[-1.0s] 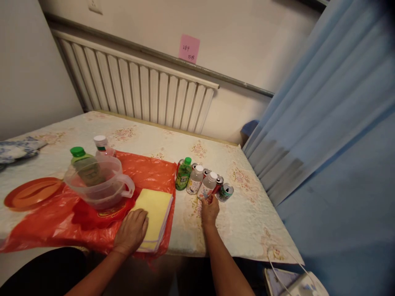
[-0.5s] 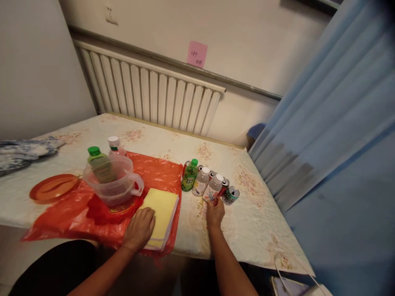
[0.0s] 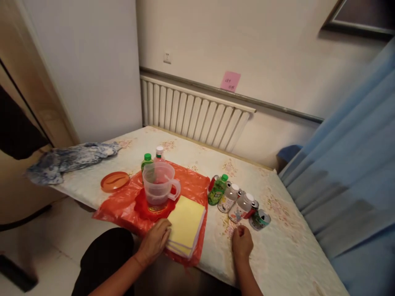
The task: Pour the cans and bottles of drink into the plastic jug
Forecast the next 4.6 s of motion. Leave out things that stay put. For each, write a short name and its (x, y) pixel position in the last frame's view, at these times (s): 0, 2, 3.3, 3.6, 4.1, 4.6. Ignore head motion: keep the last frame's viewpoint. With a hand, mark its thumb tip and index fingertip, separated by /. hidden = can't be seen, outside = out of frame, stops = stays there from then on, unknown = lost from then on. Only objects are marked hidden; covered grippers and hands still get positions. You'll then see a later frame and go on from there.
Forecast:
green plastic tea bottle: (147, 166) (118, 174) (169, 245) (167, 248) (148, 254) (147, 255)
green bottle cap: (147, 156) (102, 150) (185, 226) (191, 218) (192, 217) (189, 218)
left hand: (169, 228)/(173, 226) (126, 179)/(125, 177) (164, 271)/(165, 244) (159, 275)/(163, 248) (148, 270)/(151, 248) (145, 271)/(151, 246)
right hand: (238, 229)/(238, 227) (217, 230)/(216, 229) (180, 228)/(181, 222) (188, 222)/(186, 216) (189, 216)/(193, 212) (188, 214)/(192, 213)

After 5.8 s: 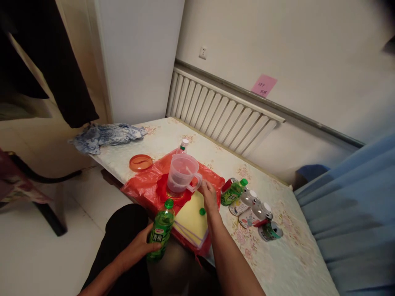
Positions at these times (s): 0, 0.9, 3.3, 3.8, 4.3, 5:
green plastic tea bottle: (161, 230) (165, 178) (180, 178) hidden hidden (181, 178)
translucent plastic jug: (182, 174) (206, 173) (203, 169) stops
left hand: (161, 242)/(166, 224) (169, 187)/(167, 176) (176, 188)/(181, 178) unknown
right hand: (203, 182)/(199, 183) (227, 166)/(229, 178) (213, 147)/(218, 159) (210, 145)/(218, 157) stops

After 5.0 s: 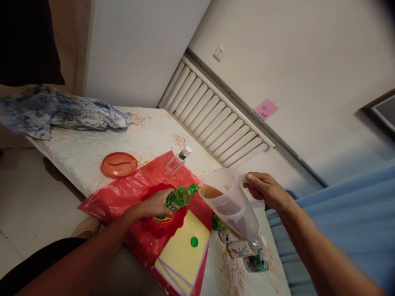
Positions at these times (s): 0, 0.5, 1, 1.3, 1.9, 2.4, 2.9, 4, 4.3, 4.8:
right hand: (246, 174)/(246, 188) (246, 174)/(246, 188) (246, 173)/(245, 187) (245, 173)/(245, 187) (244, 173)/(245, 187) (244, 173)/(245, 187) (244, 172)/(244, 186) (243, 172)/(244, 186) (243, 172)/(244, 186) (248, 184)/(246, 197)

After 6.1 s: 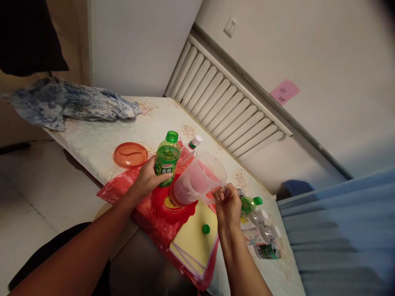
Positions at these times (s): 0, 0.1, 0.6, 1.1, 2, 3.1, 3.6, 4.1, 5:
green plastic tea bottle: (167, 160) (166, 160) (165, 161) (163, 177) (221, 277) (227, 279) (225, 273) (227, 274) (251, 272)
green bottle cap: (206, 229) (206, 229) (206, 229) (210, 229) outside outside (256, 261) outside (280, 266)
left hand: (172, 173)/(167, 158) (171, 173)/(166, 158) (170, 174)/(165, 159) (170, 191)/(163, 174) outside/(218, 265) outside/(222, 276) outside/(220, 269) outside/(222, 270) outside/(250, 264)
right hand: (228, 183)/(227, 193) (224, 185)/(222, 195) (215, 210)/(218, 205) (207, 231)/(206, 225) (284, 294)/(278, 278) outside/(273, 285) (281, 286)/(272, 259) (271, 276)/(275, 284) (243, 285)/(248, 268)

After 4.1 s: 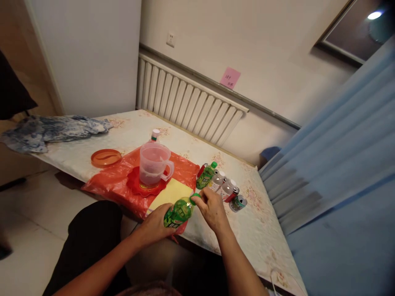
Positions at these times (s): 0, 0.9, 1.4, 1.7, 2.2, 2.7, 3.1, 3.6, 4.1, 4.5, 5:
green plastic tea bottle: (179, 212) (198, 208) (232, 215) (244, 218) (239, 203) (237, 199) stops
green bottle cap: (196, 197) (211, 195) (252, 204) (262, 208) (253, 194) (249, 190) stops
left hand: (176, 227)/(176, 211) (195, 221)/(198, 204) (179, 199)/(181, 198) (181, 198)/(181, 191) stops
right hand: (193, 196)/(199, 201) (190, 216)/(197, 207) (229, 215)/(233, 215) (240, 217)/(244, 218) (236, 203)/(241, 204) (233, 201)/(239, 200) (228, 208)/(235, 207) stops

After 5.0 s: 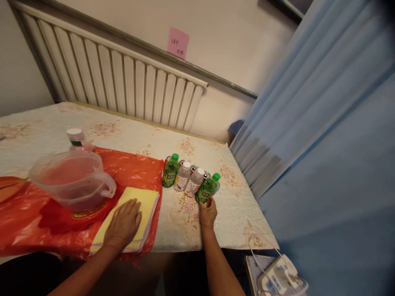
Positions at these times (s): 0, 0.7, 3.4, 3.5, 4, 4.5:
clear water bottle with white cap and green label: (79, 144) (79, 144) hidden outside (72, 247) (99, 258)
right hand: (202, 201)/(208, 196) (203, 205)/(208, 200) (161, 213)/(162, 209) (162, 214)/(162, 209) (155, 211)/(155, 208) (115, 229)/(119, 222)

